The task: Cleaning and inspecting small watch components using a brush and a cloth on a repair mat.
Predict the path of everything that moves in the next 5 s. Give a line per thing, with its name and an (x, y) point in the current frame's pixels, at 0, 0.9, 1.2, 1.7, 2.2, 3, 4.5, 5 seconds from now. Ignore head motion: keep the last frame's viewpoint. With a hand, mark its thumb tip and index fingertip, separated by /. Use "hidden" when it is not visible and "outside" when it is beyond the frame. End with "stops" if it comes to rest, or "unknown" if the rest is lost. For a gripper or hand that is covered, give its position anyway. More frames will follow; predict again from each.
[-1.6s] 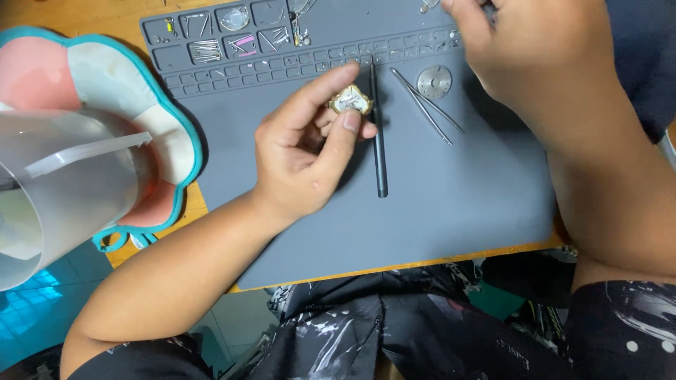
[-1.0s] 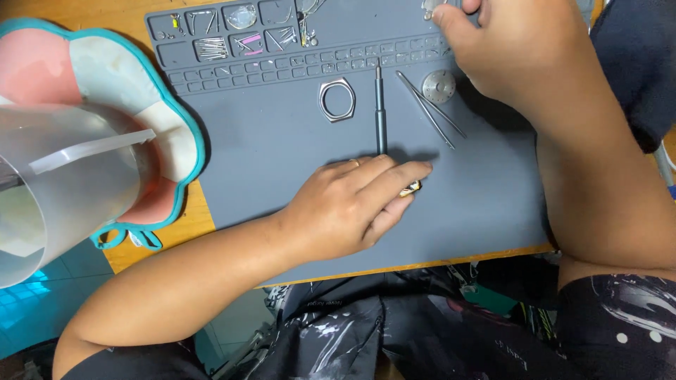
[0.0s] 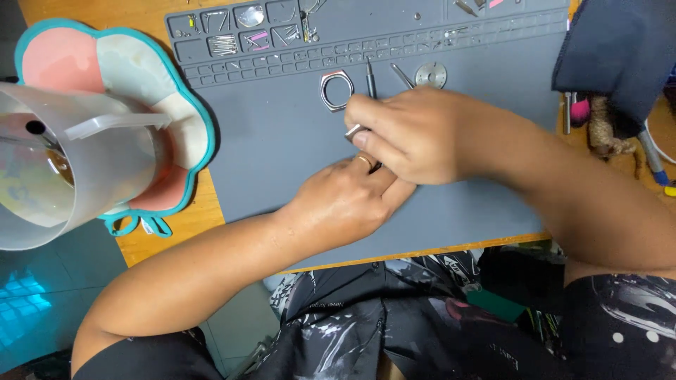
small metal watch case back: (354, 131) (480, 58) (461, 67) (443, 142) (438, 154) (418, 134) hidden hidden
dark gray precision screwdriver: (372, 87) (536, 9) (532, 41) stops
dark blue cleaning cloth: (618, 55) (618, 55) (618, 55) (618, 55) (618, 55) (607, 60) (459, 103) (442, 120)
left hand: (376, 182)/(404, 173) (398, 162)/(393, 132) (395, 157)/(398, 128) (418, 158)/(415, 117) (402, 133)/(406, 126) (406, 145)/(410, 118) (426, 140)/(433, 107) (420, 146)/(429, 110)
right hand: (364, 139)/(373, 135) (485, 63)/(486, 65) (461, 67)/(458, 71) (427, 129)/(434, 128) (436, 110)/(448, 115) (674, 38)/(656, 77) (469, 106)/(453, 97) (441, 117)/(436, 122)

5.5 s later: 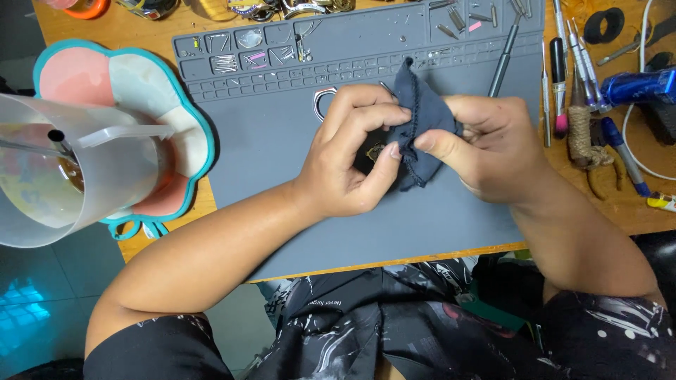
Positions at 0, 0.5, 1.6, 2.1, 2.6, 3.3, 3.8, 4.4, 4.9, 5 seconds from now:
small metal watch case back: hidden hidden hidden hidden hidden hidden hidden hidden (402, 117) (395, 100)
dark blue cleaning cloth: (421, 127) (431, 114) (431, 124) (428, 117) (427, 127) (430, 123) (439, 126) (424, 129) (450, 110) (564, 58)
left hand: (394, 143)/(404, 115) (397, 140)/(403, 118) (389, 146)/(402, 123) (381, 151)/(405, 128) (384, 125)/(401, 135) (387, 133)/(415, 123) (382, 135)/(400, 122) (395, 130)/(411, 129) (400, 129)/(395, 127) (386, 112)/(383, 105)
right hand: (419, 137)/(431, 146) (428, 120)/(427, 120) (431, 135)/(455, 157) (423, 112)/(433, 122) (426, 124)/(439, 136) (435, 122)/(436, 134) (448, 110)/(437, 116) (426, 120)/(435, 131) (476, 101)/(484, 108) (630, 18)/(605, 44)

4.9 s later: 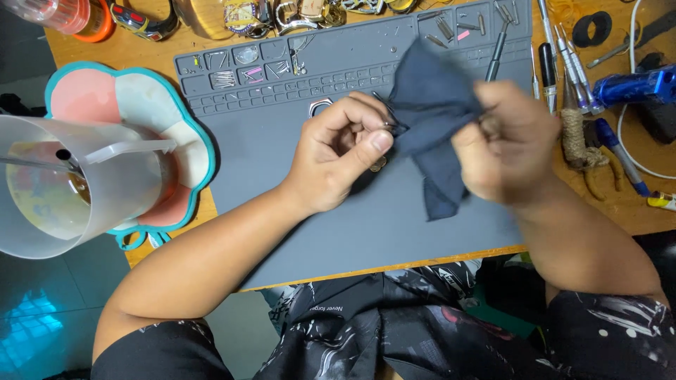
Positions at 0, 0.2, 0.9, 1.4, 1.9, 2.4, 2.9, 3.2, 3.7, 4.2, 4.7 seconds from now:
small gold watch case: (378, 164) (378, 164) (378, 164) (378, 164) (378, 164) (378, 164) (378, 164) (376, 154) (387, 128) (385, 113) (389, 117)
small metal watch case back: (389, 127) (382, 110) (401, 123) (400, 126) (399, 123) (405, 130) (416, 112) (413, 120) (410, 125) (407, 124) (401, 125)
dark blue cleaning cloth: (435, 118) (545, 65) (581, 48) stops
left hand: (387, 138)/(383, 136) (374, 121)/(371, 116) (392, 133)/(400, 120) (391, 138)/(399, 129) (390, 132)/(399, 142) (390, 138)/(408, 139) (385, 179)/(374, 135) (379, 169)/(367, 147) (398, 145)/(404, 127) (392, 136)/(398, 105) (389, 145)/(405, 104)
right hand: (461, 108)/(469, 115) (606, 25)/(585, 50) (414, 122)/(417, 121) (408, 137)/(416, 105) (401, 131)/(407, 109) (401, 132)/(404, 113) (413, 121)/(424, 89) (411, 127)/(432, 100) (408, 134)/(433, 104) (403, 135)/(422, 101) (398, 132)/(413, 106)

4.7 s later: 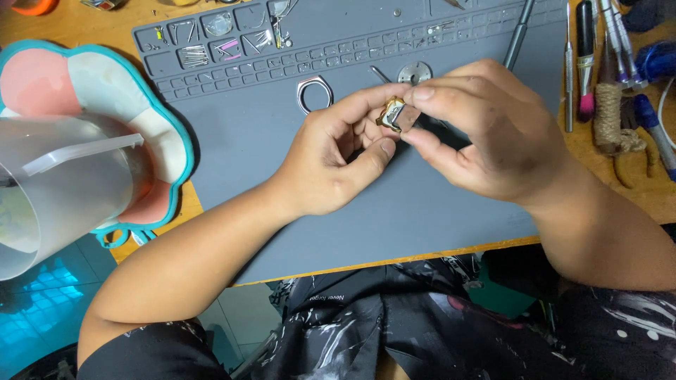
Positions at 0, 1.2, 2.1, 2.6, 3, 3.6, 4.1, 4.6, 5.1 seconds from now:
small gold watch case: (392, 114) (396, 118) (396, 136) (400, 136) (404, 144) (402, 134) (418, 127) (412, 140) (410, 148)
left hand: (393, 141)/(412, 90) (385, 132)/(403, 97) (390, 140)/(405, 118) (392, 143)/(407, 117) (396, 150)/(410, 128) (395, 136)/(407, 125) (400, 135)/(408, 107) (402, 144)/(404, 130) (395, 144)/(404, 130)
right hand: (403, 124)/(423, 98) (400, 117)/(415, 117) (412, 126)/(420, 119) (411, 122)/(420, 129) (412, 133)/(422, 139) (407, 128)/(419, 121) (417, 121)/(430, 111) (414, 132)/(420, 120) (411, 136)/(414, 128)

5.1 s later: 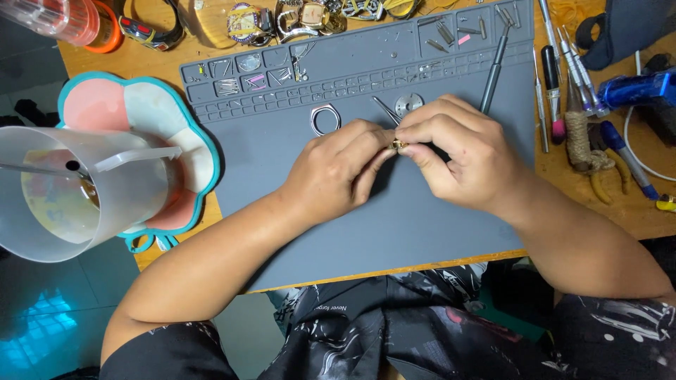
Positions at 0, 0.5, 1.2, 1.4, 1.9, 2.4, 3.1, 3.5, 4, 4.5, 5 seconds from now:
small gold watch case: (396, 145) (391, 147) (395, 152) (396, 150) (395, 155) (394, 150) (400, 144) (399, 145) (398, 149) (393, 127) (361, 103)
small metal watch case back: hidden hidden hidden hidden hidden hidden hidden hidden hidden (394, 136) (364, 108)
left hand: (388, 150)/(395, 139) (388, 154)/(396, 145) (391, 152)/(398, 143) (392, 151)/(399, 140) (389, 155)/(394, 142) (389, 156)/(399, 143) (388, 147)/(395, 133) (384, 145)/(397, 131) (377, 148)/(396, 134) (382, 141)/(384, 135) (367, 115)/(366, 111)
right hand: (400, 143)/(403, 136) (402, 146)/(404, 138) (402, 153)/(404, 140) (403, 150)/(404, 139) (401, 150)/(402, 143) (405, 154)/(405, 141) (404, 145)/(409, 133) (408, 145)/(409, 133) (406, 147)/(407, 141) (411, 131)/(405, 119) (396, 138)/(400, 128)

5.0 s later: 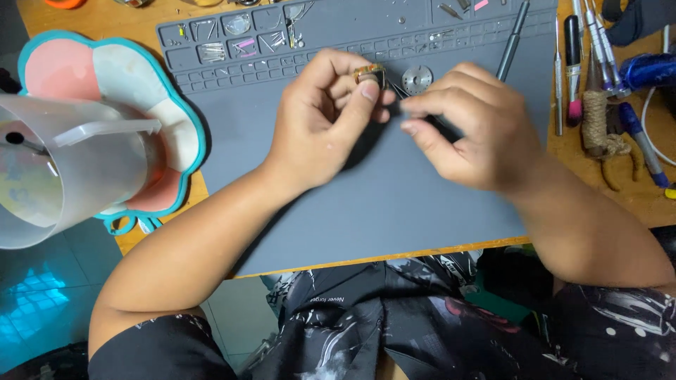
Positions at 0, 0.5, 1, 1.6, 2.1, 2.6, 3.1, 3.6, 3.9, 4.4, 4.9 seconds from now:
small gold watch case: (369, 74) (394, 168) (385, 174) (339, 132) (368, 98) (368, 104) (370, 103) (373, 99) (370, 103) (364, 103) (360, 100)
small metal watch case back: (372, 80) (398, 174) (388, 180) hidden hidden hidden hidden (373, 100) (370, 104) (367, 105) (363, 106)
silver watch bezel ring: (324, 93) (324, 93) (324, 93) (363, 90) (381, 107) (377, 109) (378, 104) stops
left hand: (375, 88)/(373, 84) (390, 178)/(391, 175) (377, 184)/(398, 170) (341, 149)/(344, 119) (356, 120)/(375, 82) (364, 117)/(378, 83) (361, 116)/(377, 75) (361, 120)/(378, 73) (363, 124)/(380, 76) (354, 109)/(375, 82) (355, 107)/(362, 90)
right hand: (405, 116)/(410, 104) outside/(581, 9) (371, 64)/(364, 42) (361, 96)/(353, 83) (385, 98)/(387, 89) (370, 127)/(373, 87) (375, 110)/(373, 86) (373, 108)/(373, 76) (369, 112)/(373, 81) (363, 117)/(375, 80) (361, 118)/(379, 74)

